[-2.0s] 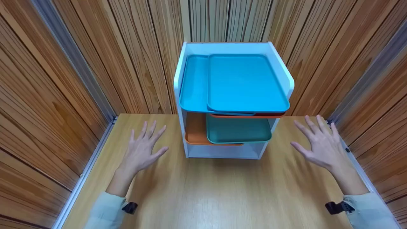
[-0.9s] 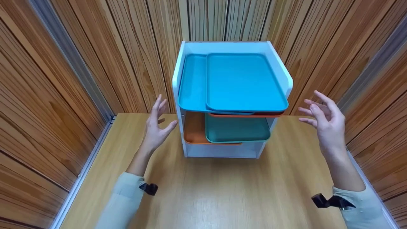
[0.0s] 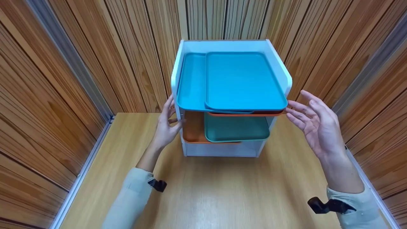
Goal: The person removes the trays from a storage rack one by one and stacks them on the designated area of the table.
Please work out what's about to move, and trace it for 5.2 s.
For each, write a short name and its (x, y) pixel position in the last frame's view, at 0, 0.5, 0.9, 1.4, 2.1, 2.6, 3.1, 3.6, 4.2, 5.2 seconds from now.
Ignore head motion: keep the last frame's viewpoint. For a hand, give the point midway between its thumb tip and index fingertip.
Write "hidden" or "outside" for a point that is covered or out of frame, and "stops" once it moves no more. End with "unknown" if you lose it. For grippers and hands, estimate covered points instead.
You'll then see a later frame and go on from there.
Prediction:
blue plastic tray: (243, 78) (243, 78) (240, 78) (237, 78) (235, 79) (235, 79) (238, 80) (239, 82) (242, 84) (245, 94)
right hand: (309, 96) (306, 95) (308, 94) (292, 93) (271, 100) (273, 97) (280, 90) (280, 93) (290, 96) (301, 100)

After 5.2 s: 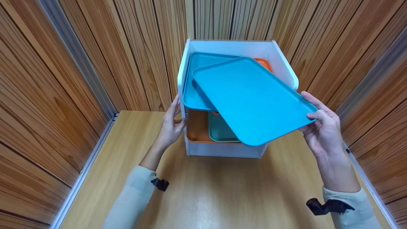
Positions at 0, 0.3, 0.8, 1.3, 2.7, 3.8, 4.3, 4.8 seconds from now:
blue plastic tray: (251, 94) (249, 97) (251, 103) (254, 118) (255, 157) (248, 169) (242, 178) (236, 184)
right hand: (308, 102) (308, 102) (311, 104) (310, 109) (301, 126) (287, 136) (279, 144) (271, 153)

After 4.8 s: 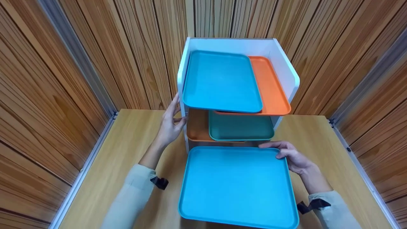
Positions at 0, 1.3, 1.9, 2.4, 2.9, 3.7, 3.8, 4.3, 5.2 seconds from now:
blue plastic tray: (237, 184) (228, 189) (223, 186) stops
right hand: (271, 152) (257, 160) (255, 160) (254, 161) (257, 157) (269, 137) (271, 134) (276, 103) (261, 91)

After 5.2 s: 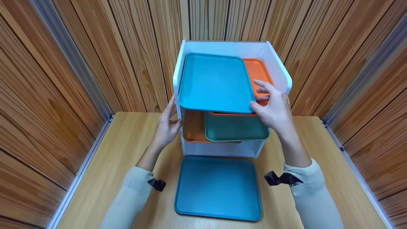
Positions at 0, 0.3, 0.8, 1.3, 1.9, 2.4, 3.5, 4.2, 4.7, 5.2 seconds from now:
blue plastic tray: (216, 81) (217, 82) (224, 82) (224, 83) (224, 87) (228, 87) (241, 97) (246, 107) hidden hidden
right hand: (255, 92) (256, 90) (264, 86) (262, 86) (263, 97) (268, 92) (295, 97) (300, 102) unknown

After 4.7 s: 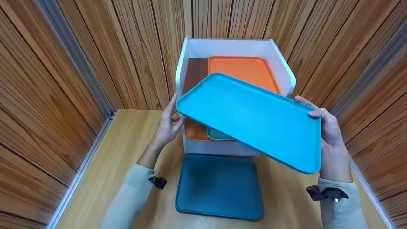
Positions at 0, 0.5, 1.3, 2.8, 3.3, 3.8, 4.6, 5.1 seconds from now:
blue plastic tray: hidden hidden (254, 149) (236, 183) (232, 186) (227, 188) (221, 182) (220, 183)

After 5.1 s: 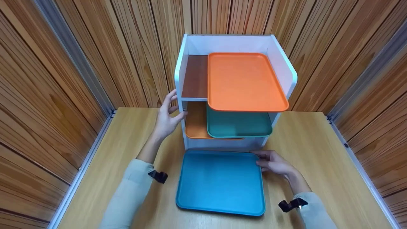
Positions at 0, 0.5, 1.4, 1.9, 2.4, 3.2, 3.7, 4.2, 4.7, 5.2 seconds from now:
right hand: (256, 157) (255, 157) (258, 155) (257, 156) (255, 146) (272, 115) (267, 101) (267, 99) (278, 103) (279, 105)

